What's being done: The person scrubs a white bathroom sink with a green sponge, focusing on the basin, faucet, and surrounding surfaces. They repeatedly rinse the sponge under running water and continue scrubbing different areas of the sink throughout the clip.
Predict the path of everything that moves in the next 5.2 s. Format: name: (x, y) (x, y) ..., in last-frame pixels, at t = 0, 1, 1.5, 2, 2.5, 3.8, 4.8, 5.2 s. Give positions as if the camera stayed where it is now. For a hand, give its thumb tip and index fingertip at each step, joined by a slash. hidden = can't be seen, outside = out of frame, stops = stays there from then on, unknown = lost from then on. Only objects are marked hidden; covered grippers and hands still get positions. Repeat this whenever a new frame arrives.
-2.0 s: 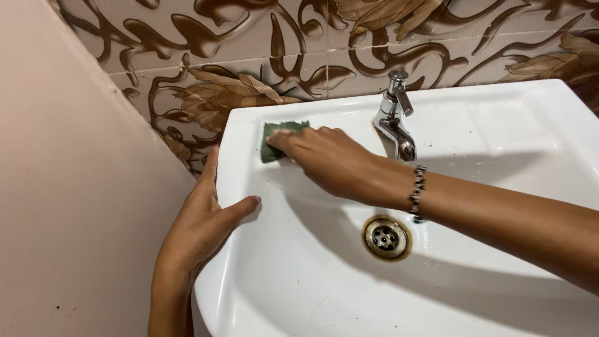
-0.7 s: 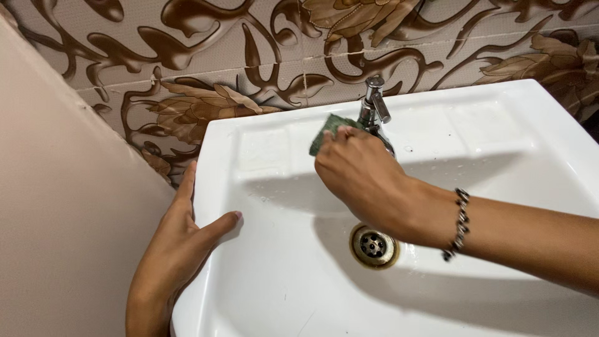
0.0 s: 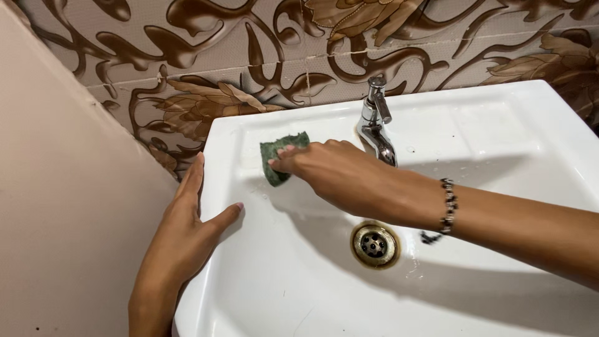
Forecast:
green scouring sponge: (283, 155) (303, 144) (311, 152) (283, 166) (372, 158) (286, 165) (321, 146) (278, 127)
left hand: (244, 206)/(198, 157) (240, 208)/(194, 163) (241, 210)/(196, 161) (239, 209)/(194, 161) (237, 211)/(193, 166) stops
right hand: (296, 161)/(280, 157) (319, 147)/(324, 141) (327, 158)/(326, 157) (291, 189)/(271, 165) (391, 175)/(363, 156) (301, 179)/(272, 166) (332, 178)/(311, 144) (280, 155)/(273, 159)

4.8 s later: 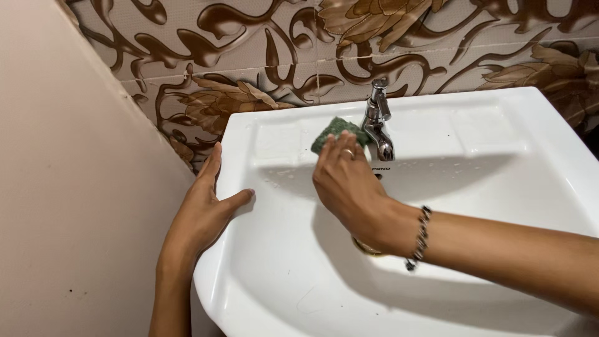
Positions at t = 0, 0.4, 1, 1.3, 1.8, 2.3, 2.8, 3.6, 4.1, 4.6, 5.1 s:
green scouring sponge: (339, 138) (299, 117) (265, 109) (346, 101) (243, 117) (236, 138) (218, 206) (228, 185) (223, 200) (221, 289) (249, 316)
left hand: (255, 193)/(216, 146) (253, 194)/(215, 147) (252, 195)/(215, 145) (252, 194)/(214, 146) (248, 198)/(209, 147) (201, 160)/(215, 151) (191, 209)/(210, 186) (208, 179)/(222, 165) (201, 202)/(223, 191) (196, 289)/(190, 248) (226, 314)/(172, 282)
right hand: (347, 169)/(329, 135) (299, 145)/(291, 147) (261, 136)/(260, 125) (326, 136)/(326, 136) (253, 135)/(231, 119) (248, 150)/(220, 146) (239, 225)/(201, 213) (257, 197)/(220, 195) (262, 219)/(215, 218) (266, 308)/(211, 306) (302, 336)/(259, 325)

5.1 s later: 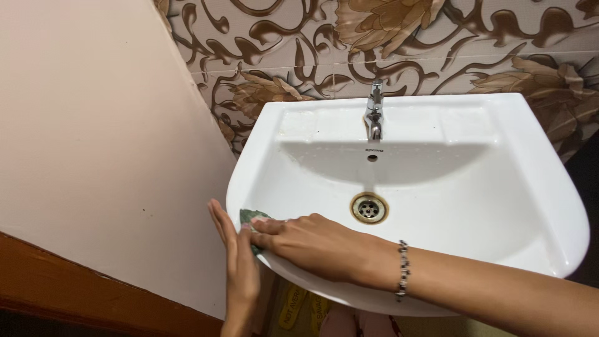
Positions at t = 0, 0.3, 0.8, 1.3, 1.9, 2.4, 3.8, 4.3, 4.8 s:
green scouring sponge: (254, 226) (264, 225) (290, 238) (314, 250) (264, 218) (260, 216) (532, 238) (534, 239) (541, 209)
left hand: (239, 222)/(209, 201) (256, 233)/(250, 202) (403, 293)/(409, 263) (290, 282)/(293, 250) (242, 249)/(239, 221) (245, 242)/(240, 213) (541, 301)/(522, 251) (540, 302)/(520, 250) (544, 292)/(480, 231)
right hand: (286, 244)/(259, 234) (301, 256)/(280, 237) (442, 315)/(421, 280) (290, 288)/(305, 263) (236, 264)/(246, 224) (238, 256)/(247, 217) (549, 319)/(530, 265) (542, 318)/(530, 266) (573, 210)/(557, 182)

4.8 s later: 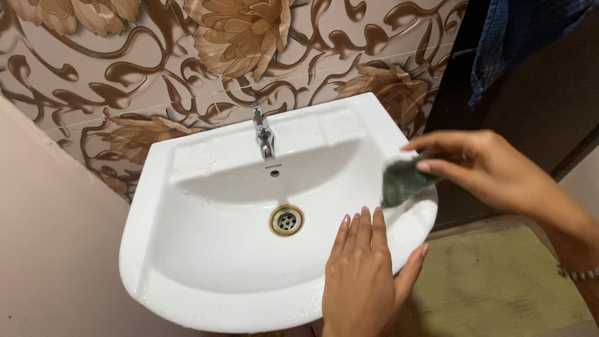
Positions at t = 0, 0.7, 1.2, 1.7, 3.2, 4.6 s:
green scouring sponge: (404, 181) (386, 179) (365, 204) (361, 206) (309, 217) (354, 170)
left hand: (420, 247)/(370, 213) (421, 258)/(370, 223) (414, 262)/(367, 228) (404, 276)/(361, 232) (405, 280)/(362, 241) (399, 284)/(361, 249)
right hand: (422, 175)/(408, 157) (391, 213)/(394, 207) (378, 212)/(385, 219) (373, 211)/(383, 209) (319, 221)/(318, 222) (352, 171)/(361, 166)

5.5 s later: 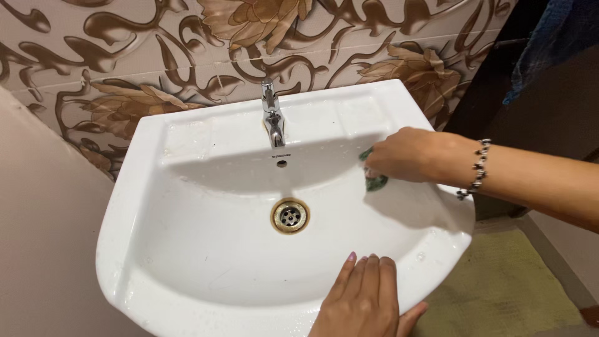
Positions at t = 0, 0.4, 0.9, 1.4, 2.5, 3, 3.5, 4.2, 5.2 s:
green scouring sponge: (373, 170) (428, 196) (431, 153) (381, 125) (339, 132) (308, 130) (304, 142) (291, 124) (289, 131)
left hand: (424, 306)/(379, 263) (425, 309)/(381, 264) (426, 309)/(382, 262) (427, 308)/(383, 258) (293, 137)/(252, 91) (290, 140)/(257, 102) (288, 137)/(258, 101) (288, 137)/(257, 99) (287, 138)/(255, 104)
right hand: (379, 180)/(394, 177) (465, 220)/(439, 203) (444, 140)/(429, 123) (394, 111)/(388, 109) (346, 142)/(328, 123) (313, 148)/(296, 126) (323, 145)/(293, 136) (306, 129)/(297, 124) (310, 138)/(302, 133)

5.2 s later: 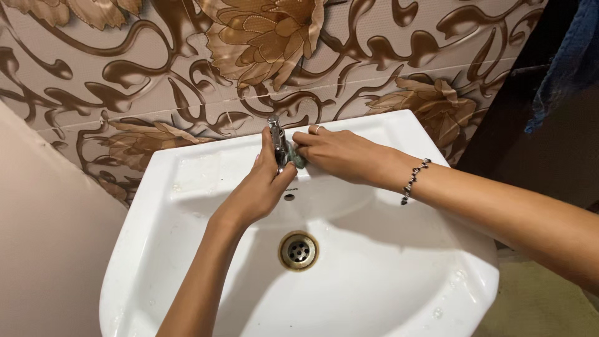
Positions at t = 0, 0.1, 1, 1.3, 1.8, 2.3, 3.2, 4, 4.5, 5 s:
green scouring sponge: (298, 155) (295, 148) (306, 163) (304, 147) (304, 164) (304, 137) (331, 150) (305, 155) (301, 145) (298, 154)
left hand: (295, 164)/(262, 129) (294, 165)/(261, 129) (303, 175)/(267, 128) (300, 173)/(265, 128) stops
right hand: (319, 162)/(311, 157) (313, 158)/(302, 152) (320, 170)/(299, 161) (319, 154)/(307, 150) (316, 170)/(310, 166) (324, 138)/(309, 135) (347, 159)/(343, 154) (328, 165)/(310, 157) (325, 155)/(302, 140) (334, 163)/(300, 152)

